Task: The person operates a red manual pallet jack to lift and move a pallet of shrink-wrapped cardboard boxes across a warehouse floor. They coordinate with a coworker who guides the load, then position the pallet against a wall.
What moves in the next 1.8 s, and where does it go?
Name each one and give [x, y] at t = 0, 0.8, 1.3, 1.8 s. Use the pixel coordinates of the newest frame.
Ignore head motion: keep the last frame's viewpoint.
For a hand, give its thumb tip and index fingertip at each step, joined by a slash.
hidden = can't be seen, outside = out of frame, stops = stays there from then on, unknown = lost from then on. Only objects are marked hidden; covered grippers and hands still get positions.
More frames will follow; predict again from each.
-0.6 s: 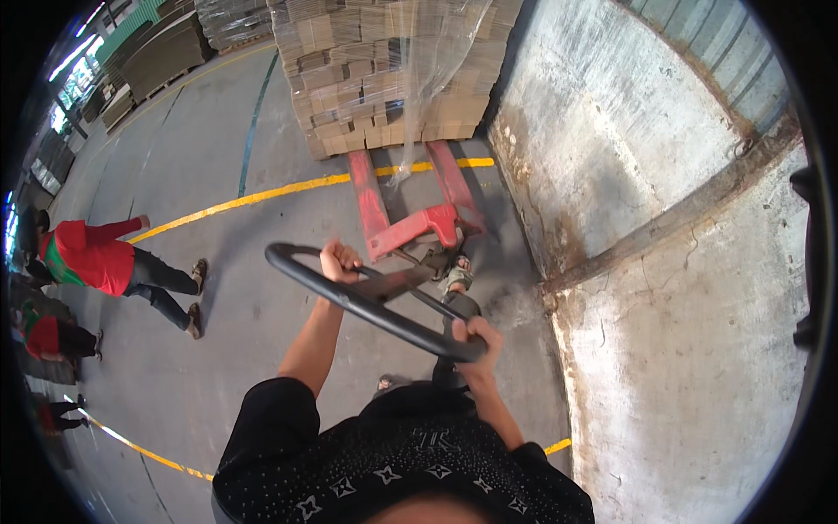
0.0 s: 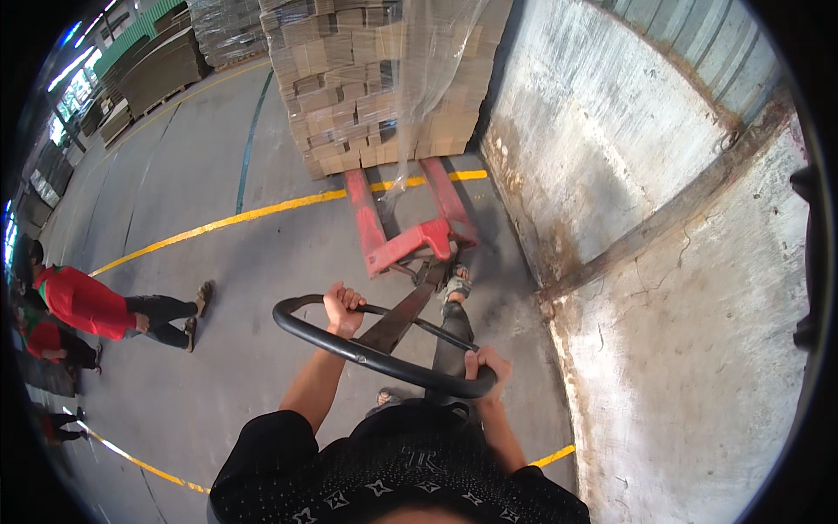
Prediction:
red manual pallet jack: [419, 246] [425, 306] [477, 402] outside
left hand: [341, 282]/[337, 301] [359, 356]/[359, 371] [417, 459]/[425, 472] outside
right hand: [471, 352]/[482, 367] [500, 416]/[505, 427] [559, 467]/[567, 471] outside

